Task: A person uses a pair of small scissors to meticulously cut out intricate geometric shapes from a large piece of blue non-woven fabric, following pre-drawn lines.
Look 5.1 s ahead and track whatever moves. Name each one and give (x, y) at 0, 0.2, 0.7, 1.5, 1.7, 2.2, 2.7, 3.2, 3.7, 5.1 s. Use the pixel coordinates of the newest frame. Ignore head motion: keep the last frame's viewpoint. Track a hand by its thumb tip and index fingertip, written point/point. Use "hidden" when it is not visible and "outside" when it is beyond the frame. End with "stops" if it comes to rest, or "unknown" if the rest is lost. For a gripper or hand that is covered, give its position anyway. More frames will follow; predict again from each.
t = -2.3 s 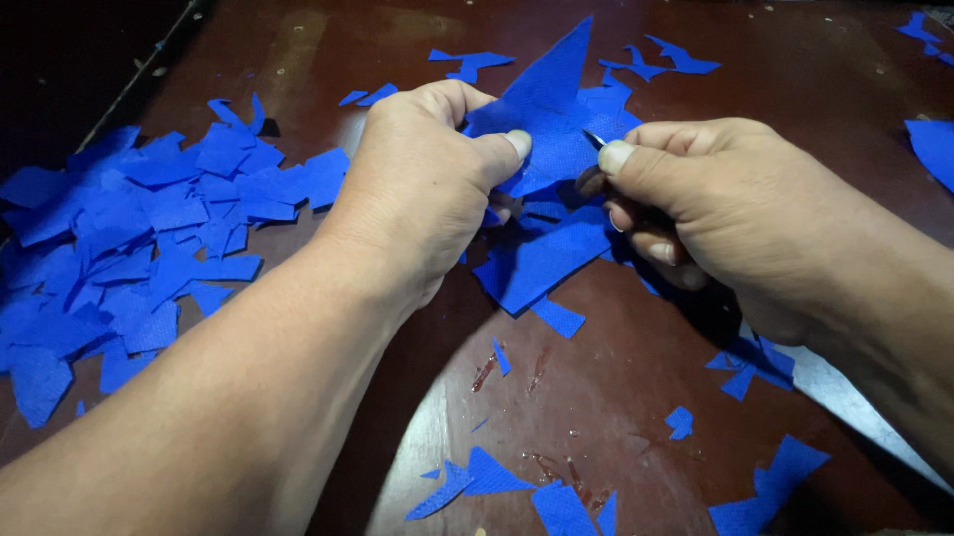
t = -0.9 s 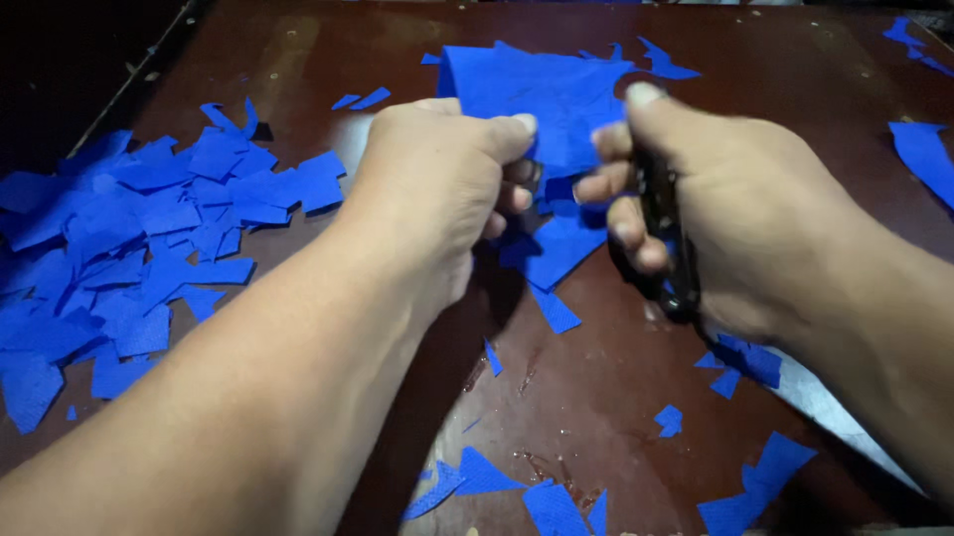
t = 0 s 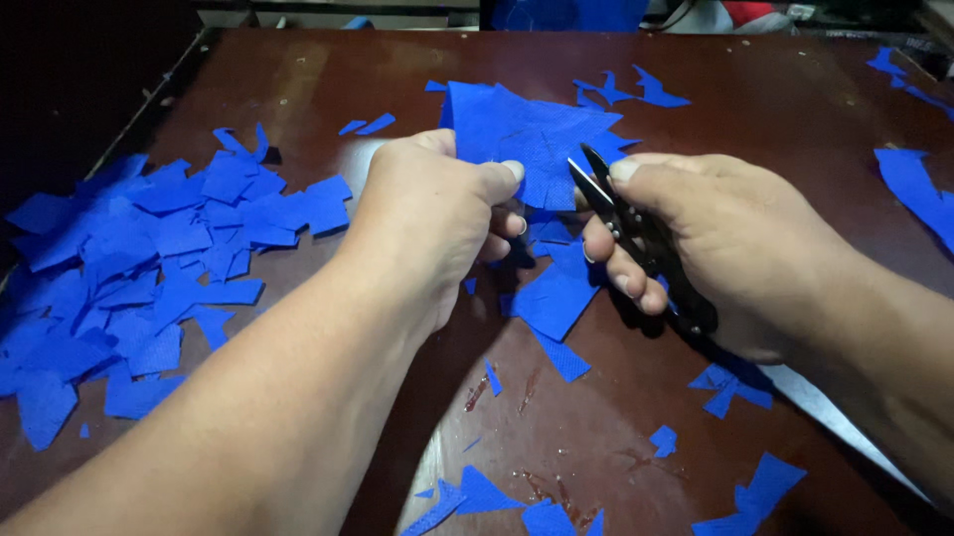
right hand: (618, 168)/(594, 244) (608, 174)/(593, 253) (603, 175)/(565, 239) (586, 178)/(559, 229) (576, 183)/(562, 230) (575, 180)/(563, 228) (577, 183)/(562, 228) (588, 185)/(561, 228) (580, 179)/(563, 225) (584, 178)/(567, 227)

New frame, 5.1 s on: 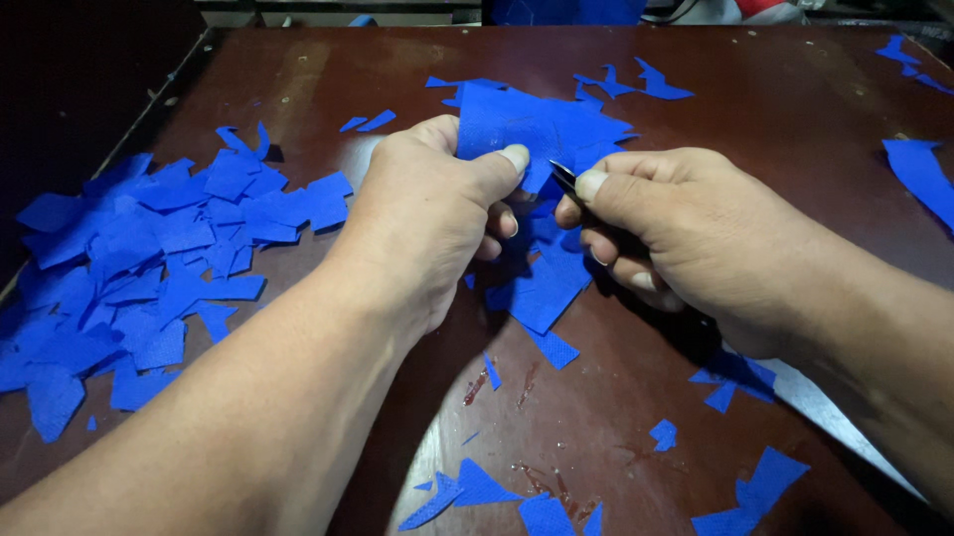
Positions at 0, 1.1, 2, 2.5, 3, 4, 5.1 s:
small black scissors: (623, 238) (645, 239) (646, 175) (637, 173) (682, 183) (616, 221) (613, 222)
large blue fabric piece: (529, 134) (537, 116) (560, 194) (554, 215) (526, 149) (532, 149) (543, 148)
left hand: (523, 152)/(511, 161) (545, 161)/(531, 139) (578, 118)/(536, 195) (599, 140)/(512, 189) (522, 151)/(476, 176) (549, 147)/(526, 162) (557, 152)/(527, 173)
right hand: (582, 172)/(565, 221) (597, 123)/(592, 210) (600, 212)/(609, 199) (591, 218)/(593, 205) (656, 112)/(618, 134) (588, 151)/(572, 188) (588, 152)/(589, 208)

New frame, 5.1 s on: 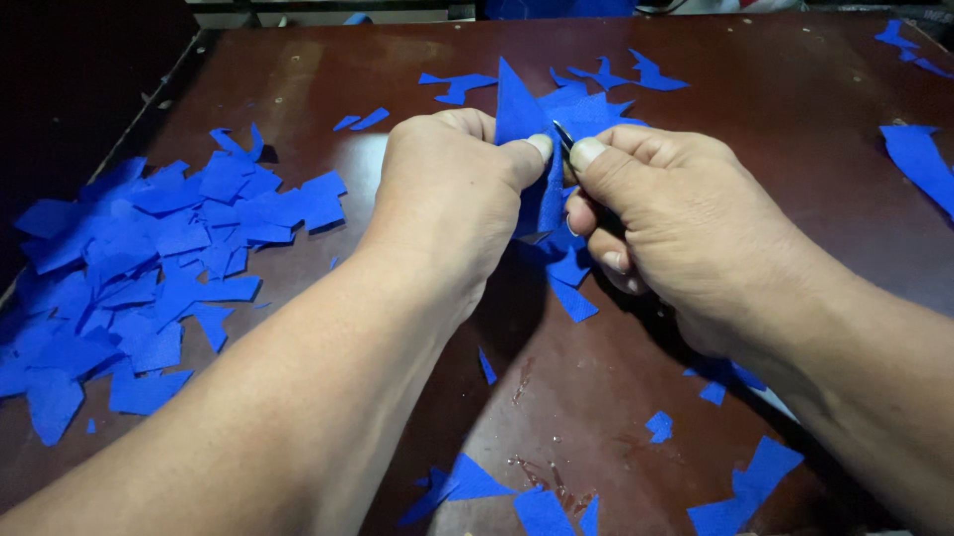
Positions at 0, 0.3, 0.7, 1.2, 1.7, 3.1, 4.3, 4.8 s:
small black scissors: (605, 214) (607, 214) (637, 216) (682, 176) (666, 192) (619, 231) stops
large blue fabric piece: (534, 141) (540, 142) (534, 144) (589, 131) (559, 134) (536, 124) (549, 129) (556, 134)
left hand: (548, 145)/(517, 167) (554, 145)/(514, 172) (541, 139)/(524, 147) (548, 60)/(441, 87) (543, 128)/(522, 141) (513, 127)/(515, 127) (548, 148)/(539, 148) (555, 160)/(561, 151)
right hand: (579, 145)/(580, 201) (576, 144)/(579, 194) (617, 124)/(590, 162) (620, 126)/(654, 122) (624, 111)/(630, 142) (577, 164)/(553, 209) (579, 159)/(601, 206) (578, 154)/(602, 216)

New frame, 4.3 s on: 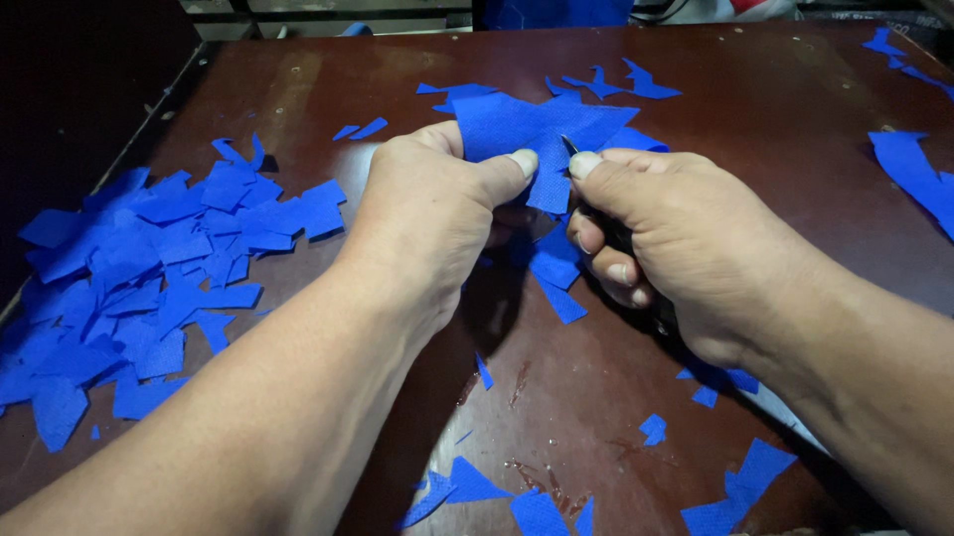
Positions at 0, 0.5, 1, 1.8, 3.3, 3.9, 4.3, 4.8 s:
small black scissors: (614, 229) (615, 232) (617, 231) (611, 235) (648, 187) (619, 239) (593, 257) (588, 243)
left hand: (543, 156)/(533, 156) (549, 168)/(555, 159) (547, 165)/(549, 162) (518, 151)/(509, 148) (540, 185)/(515, 174) (497, 144)/(489, 148) (502, 131)/(490, 152) (518, 141)/(500, 159)
right hand: (573, 166)/(595, 212) (572, 161)/(595, 222) (577, 159)/(602, 203) (579, 178)/(560, 209) (587, 160)/(605, 157) (593, 174)/(570, 195) (568, 185)/(527, 238) (557, 173)/(532, 219)

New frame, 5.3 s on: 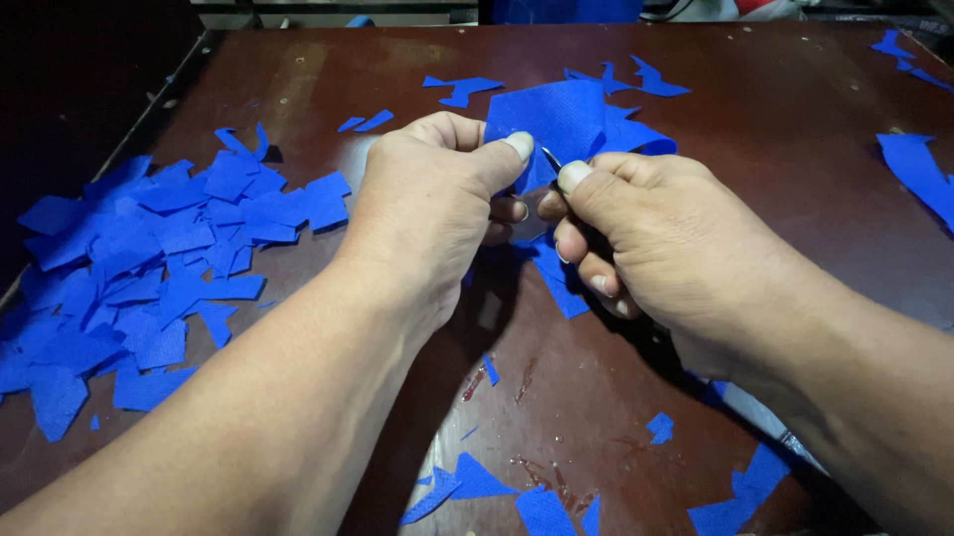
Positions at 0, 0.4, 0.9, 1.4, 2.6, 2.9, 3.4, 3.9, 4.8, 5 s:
small black scissors: (593, 237) (594, 237) (591, 232) (586, 224) (651, 180) (655, 212) (613, 225) (600, 221) (593, 232) (595, 236)
large blue fabric piece: (559, 127) (564, 128) (572, 127) (576, 126) (564, 162) (540, 171) (523, 165) (524, 169) (553, 136) (557, 136)
left hand: (533, 133)/(511, 151) (522, 131)/(500, 152) (531, 129)/(506, 157) (536, 136)/(510, 161) (518, 151)/(501, 164) (500, 150)/(480, 161) (503, 131)/(480, 157) (491, 130)/(479, 149) (503, 138)/(487, 142) (504, 143)/(489, 143)
right hand: (565, 165)/(547, 213) (567, 165)/(544, 210) (564, 159)/(550, 217) (561, 152)/(560, 219) (636, 99)/(597, 121) (617, 115)/(573, 150) (567, 156)/(534, 194) (574, 155)/(543, 197) (562, 178)/(538, 223) (563, 174)/(536, 220)

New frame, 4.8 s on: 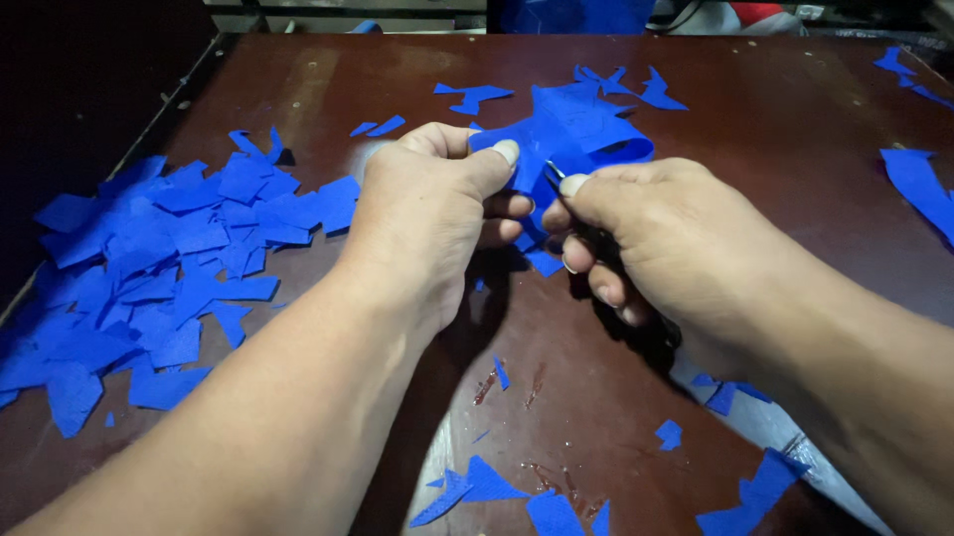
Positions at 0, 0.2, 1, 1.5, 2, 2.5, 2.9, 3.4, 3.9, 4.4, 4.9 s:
small black scissors: (602, 241) (604, 245) (599, 236) (599, 236) (597, 237) (594, 236) (593, 233) (636, 229) (629, 243) (629, 242) (649, 225)
large blue fabric piece: (563, 146) (567, 146) (571, 148) (575, 147) (581, 145) (581, 143) (583, 143) (593, 133) stops
small blue fabric cutout: hidden hidden hidden hidden hidden hidden hidden (492, 138) (495, 138) (304, 134) hidden
left hand: (514, 147)/(499, 150) (515, 152)/(500, 152) (537, 161)/(522, 163) (538, 163)/(519, 165) (534, 142)/(508, 169) (535, 147)/(514, 171) (545, 152)/(525, 177) (488, 165)/(476, 140) (476, 119)/(466, 135) (274, 143)/(302, 112) (556, 279)/(520, 271)
right hand: (572, 187)/(548, 231) (573, 184)/(546, 228) (566, 179)/(573, 234) (566, 175)/(568, 221) (564, 174)/(581, 217) (561, 167)/(571, 214) (559, 163)/(581, 216) (617, 155)/(587, 181) (614, 154)/(571, 188) (621, 157)/(579, 186) (655, 129)/(593, 162)

